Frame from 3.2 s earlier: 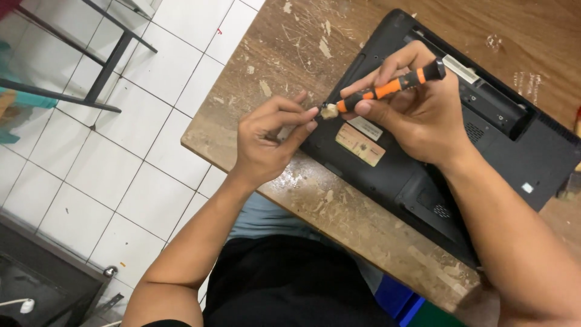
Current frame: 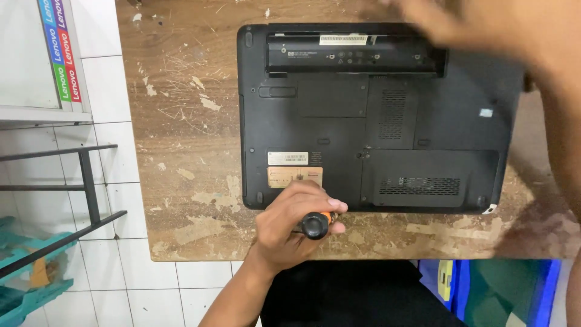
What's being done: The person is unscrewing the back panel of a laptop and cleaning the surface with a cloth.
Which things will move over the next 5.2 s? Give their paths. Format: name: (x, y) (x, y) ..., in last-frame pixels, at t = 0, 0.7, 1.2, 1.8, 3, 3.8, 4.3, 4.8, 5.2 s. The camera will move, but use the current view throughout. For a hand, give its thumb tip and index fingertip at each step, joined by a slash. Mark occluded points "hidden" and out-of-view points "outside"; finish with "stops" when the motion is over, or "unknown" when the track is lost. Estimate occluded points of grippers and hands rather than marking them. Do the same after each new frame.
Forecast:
orange and black screwdriver: (320, 223) (367, 167) (368, 200) (351, 226) (356, 254) (348, 247) (355, 257) (352, 251) (351, 247)
left hand: (345, 229)/(336, 207) (307, 215)/(326, 195) (307, 216)/(324, 200) (340, 265)/(325, 234) (376, 258)/(371, 267) (368, 264)/(353, 260) (383, 274)/(365, 269) (382, 270)/(370, 270) (367, 258)/(363, 268)

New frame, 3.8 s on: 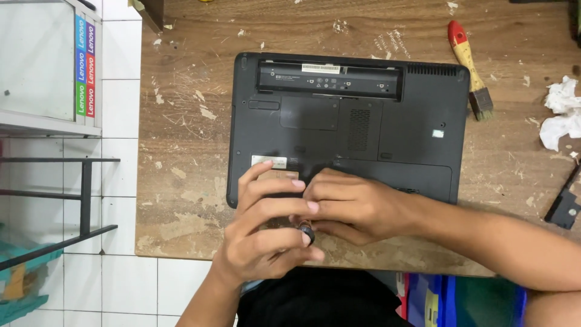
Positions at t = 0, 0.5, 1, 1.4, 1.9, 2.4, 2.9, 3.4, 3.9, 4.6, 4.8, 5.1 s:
orange and black screwdriver: (305, 231) (311, 241) (310, 237) (309, 232) (311, 232) (311, 229) (317, 231) (318, 216) (313, 227) (308, 212) (318, 227) (312, 214)
left hand: (320, 244)/(307, 239) (333, 256)/(316, 246) (333, 253)/(320, 247) (319, 239)/(314, 246) (319, 242)/(318, 245) (313, 235)/(313, 240) (322, 242)/(322, 243) (314, 222)/(320, 227) (309, 228)/(318, 227) (305, 221)/(309, 221) (315, 240)/(316, 237) (295, 232)/(310, 232)
right hand: (309, 227)/(297, 219) (308, 233)/(317, 223) (307, 222)/(321, 220) (307, 228)/(315, 222) (306, 225)/(319, 222) (305, 219)/(325, 220) (305, 223)/(322, 220) (308, 218)/(322, 218) (312, 224)/(312, 229) (308, 219)/(298, 219) (303, 230)/(318, 219) (308, 224)/(302, 219)

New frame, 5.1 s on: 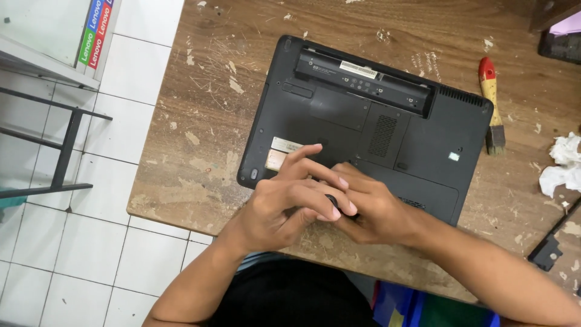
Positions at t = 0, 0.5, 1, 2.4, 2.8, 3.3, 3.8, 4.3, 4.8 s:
orange and black screwdriver: (331, 202) (347, 200) (340, 196) (426, 106) (430, 114) (423, 119) (427, 112) (427, 105) (448, 106)
left hand: (321, 212)/(332, 216) (340, 208)/(347, 208) (337, 195)/(356, 188) (370, 139)/(380, 115) (370, 154)/(382, 123) (372, 134)/(381, 117) (375, 132)/(377, 119) (374, 118)/(366, 119) (371, 127)/(354, 119)
right hand: (319, 213)/(316, 206) (326, 209)/(322, 202) (326, 206)/(336, 203) (400, 107)/(418, 110) (407, 109)/(431, 128) (401, 122)/(408, 96) (401, 114)/(404, 105) (404, 109)/(408, 103) (419, 109)/(432, 101)

